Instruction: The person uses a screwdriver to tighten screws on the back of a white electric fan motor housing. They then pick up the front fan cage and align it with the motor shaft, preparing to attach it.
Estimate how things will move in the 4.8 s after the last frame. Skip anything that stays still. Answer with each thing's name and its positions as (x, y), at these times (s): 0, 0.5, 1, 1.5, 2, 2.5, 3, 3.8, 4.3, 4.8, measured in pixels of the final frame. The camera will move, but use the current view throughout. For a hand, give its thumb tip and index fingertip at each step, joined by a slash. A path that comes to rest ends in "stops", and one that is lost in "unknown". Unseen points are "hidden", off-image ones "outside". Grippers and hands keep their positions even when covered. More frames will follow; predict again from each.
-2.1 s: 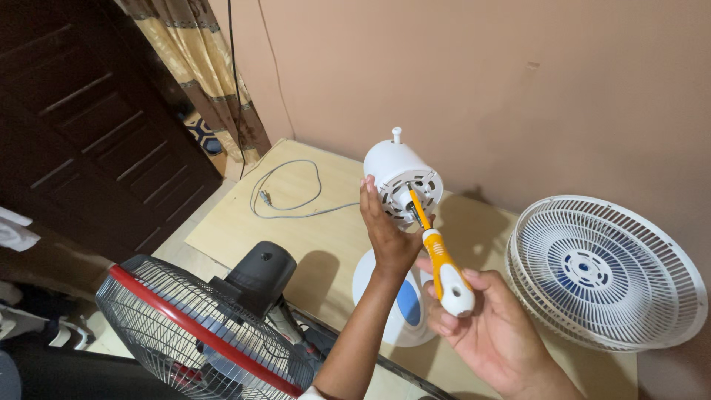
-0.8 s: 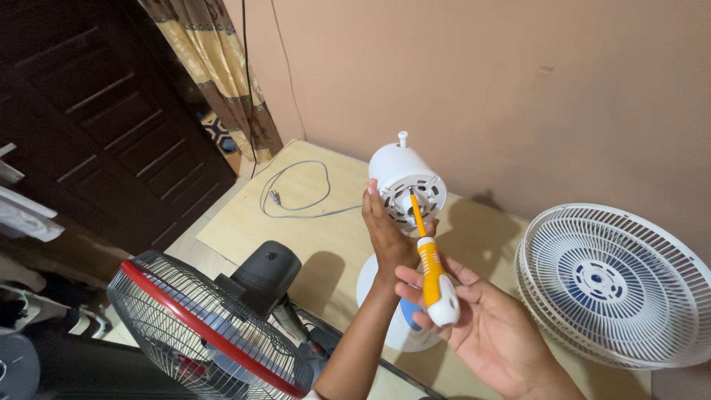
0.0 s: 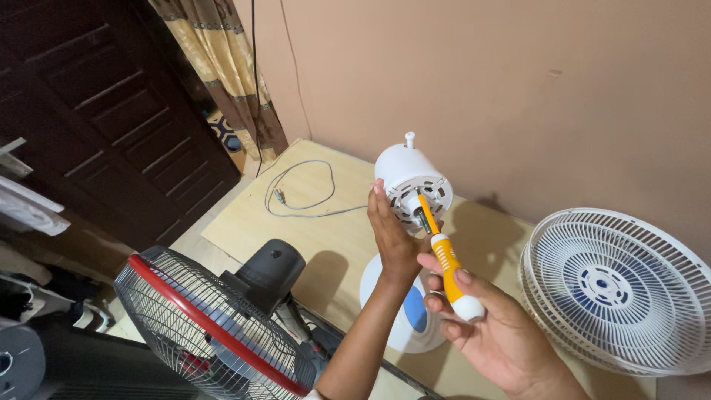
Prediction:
left hand: (441, 221)/(379, 186) (440, 222)/(380, 186) (440, 221)/(381, 186) (442, 220)/(378, 186) (440, 221)/(378, 186) (439, 220)/(378, 185) (440, 221)/(377, 186) (443, 221)/(380, 186) (438, 236)/(404, 219) (428, 229)/(432, 222)
right hand: (467, 277)/(427, 266) (473, 281)/(434, 266) (467, 277)/(428, 265) (462, 282)/(427, 265) (478, 273)/(425, 263) (456, 284)/(428, 268) (449, 280)/(421, 260) (465, 266)/(429, 250) (460, 272)/(429, 257) (439, 329)/(471, 259)

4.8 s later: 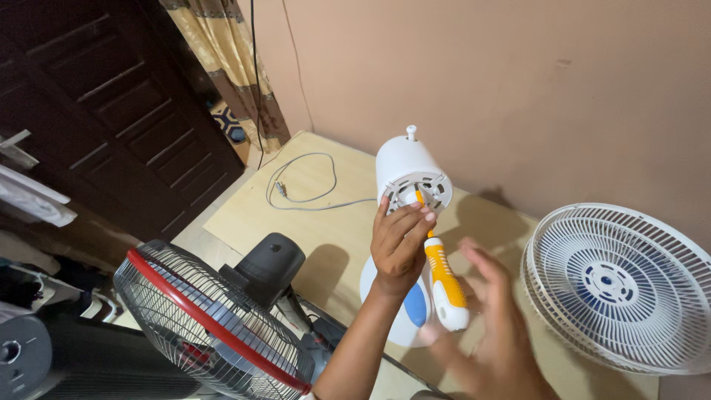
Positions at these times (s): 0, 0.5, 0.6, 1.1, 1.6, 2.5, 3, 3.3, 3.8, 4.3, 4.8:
orange and white screwdriver: (437, 256) (435, 252) (434, 253) (437, 254) (437, 250) (582, 275) (542, 362) (551, 373) (518, 364) (502, 348) (465, 343)
white fan body with motor housing: (410, 212) (410, 212) (412, 215) (414, 215) (413, 213) (408, 229) stops
small metal screw: hidden hidden hidden hidden hidden hidden hidden (483, 310) (480, 295) (450, 289) (433, 269)
left hand: (428, 221)/(432, 215) (449, 240)/(378, 188) (438, 229)/(377, 179) (430, 222)/(388, 178) (423, 223)/(387, 178) (424, 257)/(376, 241) (487, 316)/(482, 312) (482, 311)/(477, 313) (466, 291)/(471, 293) (440, 285)/(445, 287) (424, 266)/(430, 269)
right hand: (436, 324)/(470, 253) (453, 316)/(429, 282) (451, 316)/(429, 282) (438, 296)/(445, 279) (428, 288)/(455, 275) (629, 328)/(629, 309) (563, 394)/(550, 381) outside/(557, 394) (546, 396)/(533, 377) (528, 379)/(526, 356) (487, 374)/(470, 352)

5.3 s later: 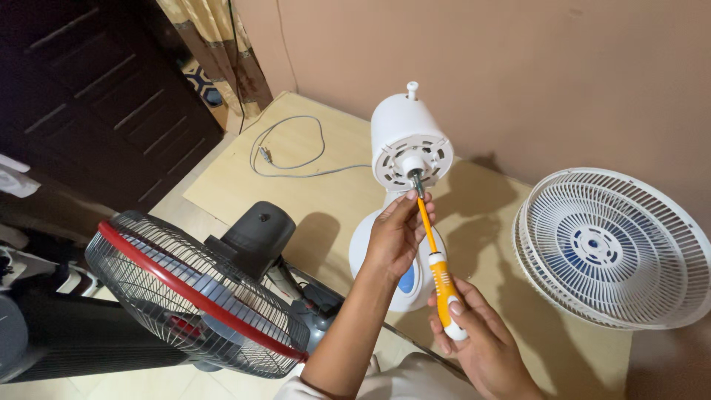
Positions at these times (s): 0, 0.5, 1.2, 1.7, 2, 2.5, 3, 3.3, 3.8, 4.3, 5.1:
orange and white screwdriver: (439, 264) (438, 257) (437, 250) (431, 254) (426, 255) stops
left hand: (411, 193)/(422, 196) (410, 193)/(421, 195) (410, 191)/(421, 192) (422, 220)/(430, 221) (429, 216)/(428, 221) (425, 243)/(432, 249) (421, 250)/(439, 241) (423, 243)/(440, 241) (433, 246)/(435, 244) (427, 243)/(429, 245) (422, 238)/(443, 240)
right hand: (456, 307)/(442, 280) (462, 295)/(442, 274) (468, 284)/(437, 267) (462, 292)/(429, 278) (447, 305)/(426, 289) (459, 306)/(424, 290) (463, 309)/(423, 291) (447, 304)/(423, 288) (445, 305)/(425, 293) (446, 306)/(428, 287) (446, 308)/(422, 282)

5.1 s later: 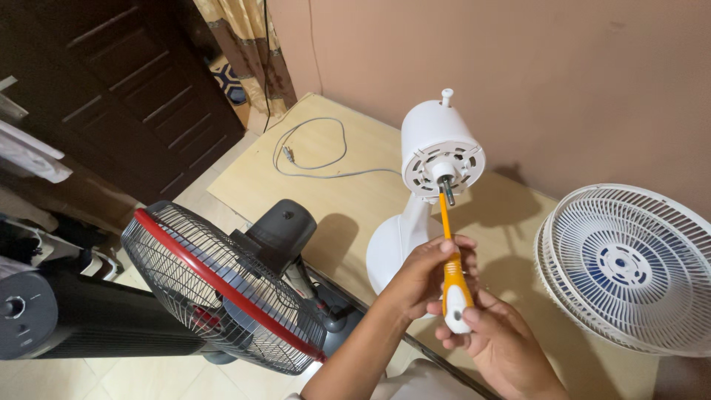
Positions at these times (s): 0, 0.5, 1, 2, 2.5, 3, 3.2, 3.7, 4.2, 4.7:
left hand: (450, 243)/(470, 245) (456, 248)/(458, 248) (445, 250)/(462, 248) (447, 250)/(469, 241) (445, 251)/(453, 251) (432, 251)/(464, 243) (445, 255)/(467, 241) (457, 261)/(473, 251) (458, 259)/(479, 245) (390, 190)/(392, 178)
right hand: (473, 314)/(447, 286) (464, 313)/(450, 293) (494, 304)/(443, 289) (469, 315)/(440, 295) (484, 304)/(451, 294) (478, 308)/(445, 288) (482, 305)/(455, 281) (454, 313)/(472, 287) (455, 297)/(484, 275) (457, 287)/(472, 270)

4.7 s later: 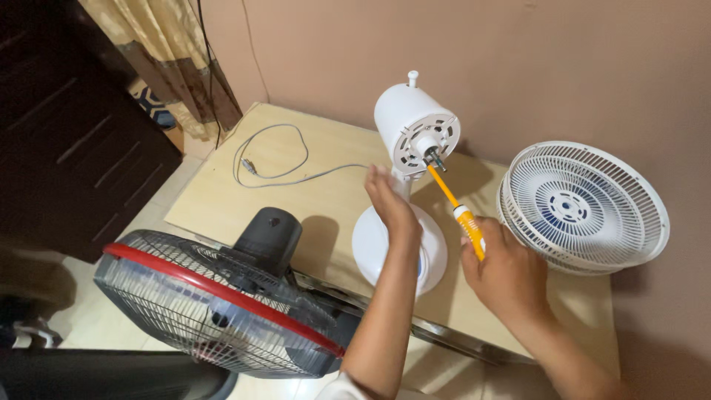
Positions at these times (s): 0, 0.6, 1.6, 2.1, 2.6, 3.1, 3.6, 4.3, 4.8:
orange and white screwdriver: (463, 216) (458, 215) (466, 212) (495, 280) (510, 331) (540, 334) (542, 312) (534, 260) (524, 259)
small metal screw: hidden hidden hidden (474, 255) (474, 255) (474, 255) (474, 254) (469, 206) (459, 201)
left hand: (378, 174)/(374, 164) (433, 99)/(411, 94) (434, 102)/(405, 95) (373, 69)/(392, 93) (432, 241)/(417, 230) (489, 260)/(475, 257) (485, 255)/(480, 257) (477, 199)/(484, 198) (467, 196)/(473, 196)
right hand: (467, 242)/(478, 223) (461, 235)/(473, 221) (481, 223)/(472, 226) (513, 300)/(503, 300) (518, 341)/(511, 343) (552, 344)/(546, 350) (555, 320)/(546, 322) (557, 281)/(546, 269) (548, 278)/(534, 266)

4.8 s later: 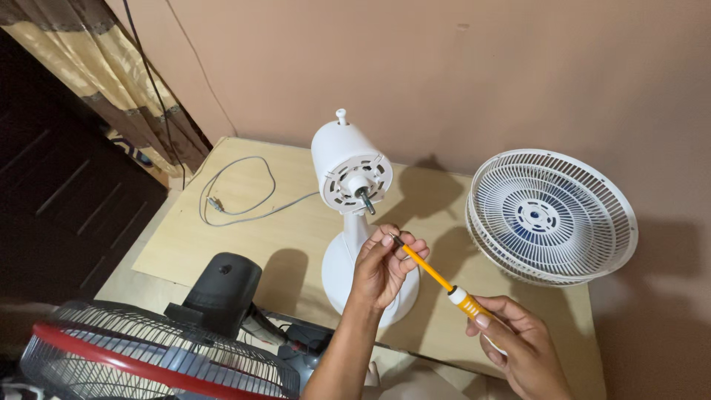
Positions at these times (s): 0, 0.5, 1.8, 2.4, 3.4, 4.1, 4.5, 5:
orange and white screwdriver: (459, 297) (440, 271) (430, 229) (427, 229) (428, 229) (426, 226) stops
small metal screw: (393, 236) (392, 202) (381, 176) (377, 174) stops
left hand: (388, 237)/(394, 236) (386, 208)/(396, 205) (401, 212)/(413, 198) (413, 210)/(419, 208) (431, 244)/(440, 213) (424, 235)/(442, 211) (430, 226)/(431, 225) (426, 233)/(435, 206)
right hand: (483, 319)/(471, 303) (447, 300)/(457, 279) (445, 246)/(444, 237) (457, 281)/(466, 248) (485, 256)/(468, 247) (475, 258)/(467, 276) (452, 282)/(479, 249) (480, 255)/(475, 279)

